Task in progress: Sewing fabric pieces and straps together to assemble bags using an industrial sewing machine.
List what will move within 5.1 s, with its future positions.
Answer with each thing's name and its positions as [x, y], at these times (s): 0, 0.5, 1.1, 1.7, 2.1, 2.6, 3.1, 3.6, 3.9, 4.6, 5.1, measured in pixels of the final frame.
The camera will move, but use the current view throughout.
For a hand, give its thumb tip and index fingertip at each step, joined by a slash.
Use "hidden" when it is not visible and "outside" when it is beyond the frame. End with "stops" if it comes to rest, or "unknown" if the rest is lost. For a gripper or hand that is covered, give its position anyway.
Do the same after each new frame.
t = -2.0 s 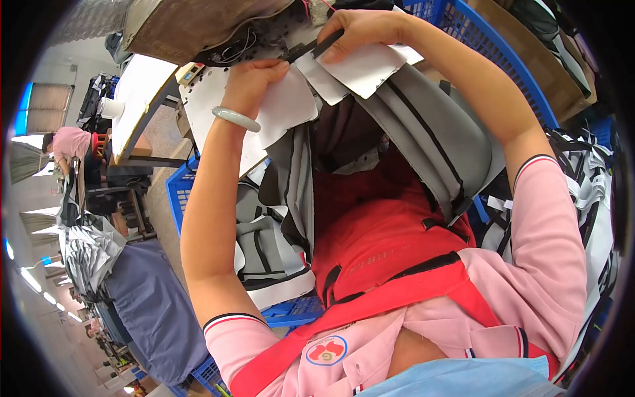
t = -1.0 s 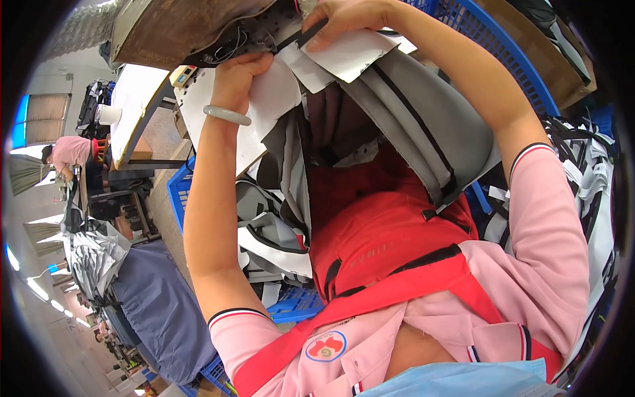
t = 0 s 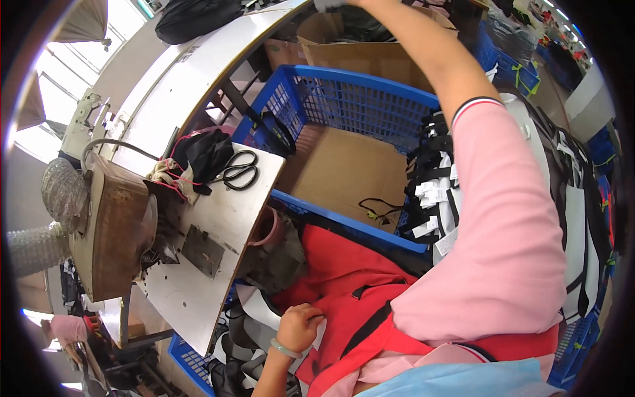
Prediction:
bunch of grey and white bag panels: [352, 28] [343, 51] [343, 51] [343, 51] [343, 51] [343, 51] [343, 51] hidden hidden hidden hidden
grey and white bag panel: [263, 323] [268, 324] [282, 310] [279, 302] [300, 300] [320, 292] [326, 275] [317, 273] [318, 272] [312, 271] [303, 269]
grey and white bag panel: hidden hidden [257, 384] [271, 382] outside [276, 375] [284, 356] [274, 356] [275, 353] [264, 357] [259, 350]
left hand: [322, 319]/[321, 316] [336, 313]/[334, 310] [266, 374]/[262, 372] [268, 368]/[269, 367] [250, 370]/[247, 369] [239, 327]/[233, 322] [243, 308]/[238, 304] [239, 299]/[238, 292] [233, 297]/[234, 290] [221, 291]/[223, 284] [220, 285]/[210, 278]
right hand: outside [284, 279]/[292, 276] [299, 274]/[301, 267] [295, 255]/[297, 249] [310, 242]/[309, 231] [249, 327]/[244, 300] [253, 307]/[252, 292] [248, 292]/[247, 281] [240, 289]/[242, 277] [230, 280]/[233, 268] [221, 273]/[227, 263]

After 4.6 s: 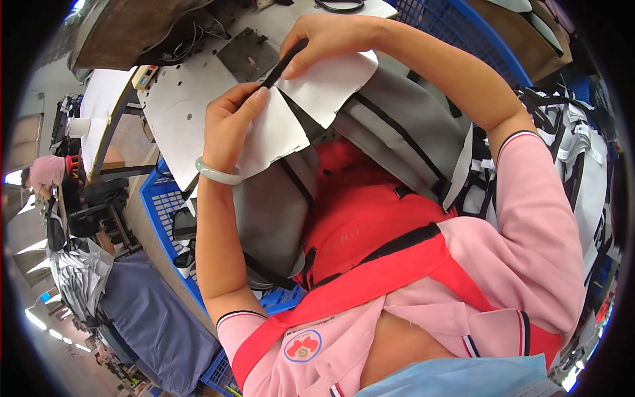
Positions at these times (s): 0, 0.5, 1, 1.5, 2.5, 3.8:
grey and white bag panel: [397, 119] [386, 112] [380, 124] [377, 125] [372, 110] [400, 111]
grey and white bag panel: [273, 203] [276, 189] [282, 204] [283, 200] [257, 181] [252, 180]
left hand: [264, 93]/[267, 89] [269, 83]/[259, 71] [296, 90]/[296, 90] [289, 92]/[290, 93] [242, 50]/[245, 49] [203, 81]/[204, 78]
right hand: [292, 78]/[295, 74] [284, 66]/[289, 65] [281, 78]/[285, 75] [277, 86]/[281, 84] [258, 37]/[258, 41] [304, 36]/[297, 37]

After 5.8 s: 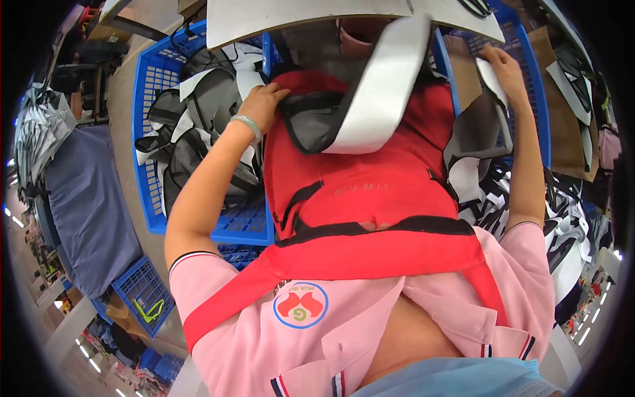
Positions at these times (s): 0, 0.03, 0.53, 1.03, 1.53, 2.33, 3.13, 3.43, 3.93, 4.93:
grey and white bag panel: [481, 124] [477, 123] [467, 140] [527, 147] [484, 88] [481, 82] [484, 76] [502, 105] hidden hidden
grey and white bag panel: [362, 104] [354, 105] [351, 74] [447, 85] [407, 58] [404, 44] [406, 36] [470, 55] hidden hidden
grey and white bag panel: hidden hidden [226, 95] hidden hidden [304, 31] [297, 24] [338, 130] [360, 115] [359, 76]
left hand: [271, 110]/[283, 94] [267, 111]/[278, 96] [277, 96]/[277, 99] [488, 104]/[472, 76] [372, 7]/outside outside outside [354, 82]/[359, 65] [382, 81]/[382, 71] [382, 104]/[387, 80]
right hand: [481, 47]/[477, 52] [473, 52]/[470, 55] [407, 96]/[409, 75] [481, 87]/[486, 51] [437, 12]/[435, 3] outside outside outside/[490, 12] unknown

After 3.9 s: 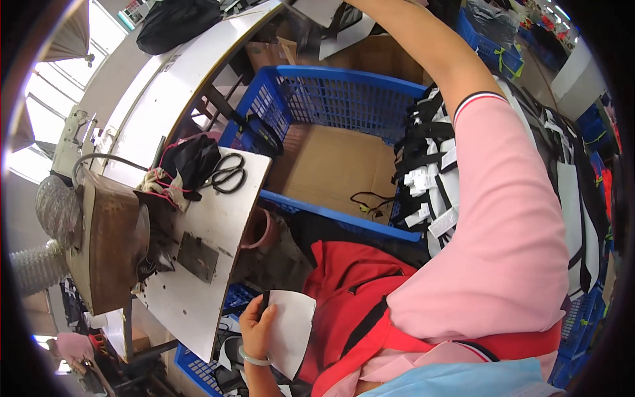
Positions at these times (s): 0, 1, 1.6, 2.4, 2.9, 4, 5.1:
grey and white bag panel: [288, 332] [268, 309] [274, 321] [368, 224] [270, 276] [255, 250] [253, 243]
grey and white bag panel: hidden [239, 375] [246, 377] outside outside [222, 330] [218, 329]
left hand: [274, 307]/[270, 296] [287, 317]/[275, 302] [273, 350]/[257, 346] [349, 365]/[343, 352] [267, 325]/[260, 320] [185, 265]/[190, 258] [164, 275]/[169, 268]
right hand: outside [302, 293]/[302, 296] [302, 310]/[290, 308] [298, 146]/[299, 143] [286, 308]/[279, 306] [202, 239]/[205, 229] [197, 215]/[199, 210]

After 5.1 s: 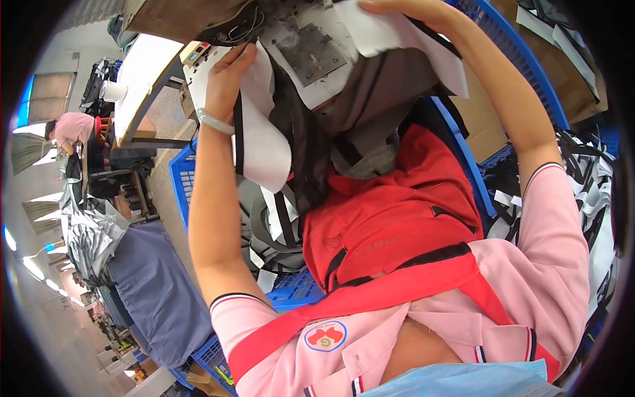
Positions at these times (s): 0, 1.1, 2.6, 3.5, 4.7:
grey and white bag panel: [392, 79] [361, 129] [435, 147] [387, 100] [390, 89]
grey and white bag panel: [278, 139] [336, 181] [374, 160] [347, 120] [351, 106]
grey and white bag panel: hidden [280, 237] [293, 228] [296, 170] [304, 163]
left hand: [249, 45]/[257, 45] [309, 220]/[295, 214] [335, 116]/[331, 109] [289, 43]/[293, 44] [281, 36]/[282, 34]
right hand: [361, 7]/[355, 9] [399, 163]/[396, 151] [418, 118]/[411, 96] [352, 38]/[355, 33] [349, 33]/[355, 29]

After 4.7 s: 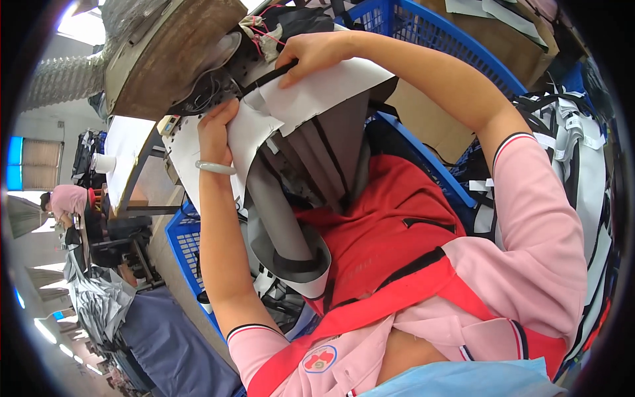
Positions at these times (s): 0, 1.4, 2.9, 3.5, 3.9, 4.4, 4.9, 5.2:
grey and white bag panel: [332, 124] [446, 0] hidden hidden hidden hidden hidden hidden
grey and white bag panel: [303, 149] outside hidden hidden hidden hidden hidden hidden
grey and white bag panel: [278, 208] [324, 242] [331, 268] [341, 227] [402, 146] [352, 144] [371, 185] [356, 170]
grey and white bag panel: hidden hidden [228, 276] [239, 265] [267, 248] [276, 228] [262, 244] [291, 257]
left hand: [235, 102]/[236, 99] [349, 181]/[349, 178] [326, 219]/[331, 205] [294, 254]/[287, 239] [328, 215]/[332, 209] [336, 217]/[336, 211] [349, 219]/[344, 221] [269, 195]/[277, 169]

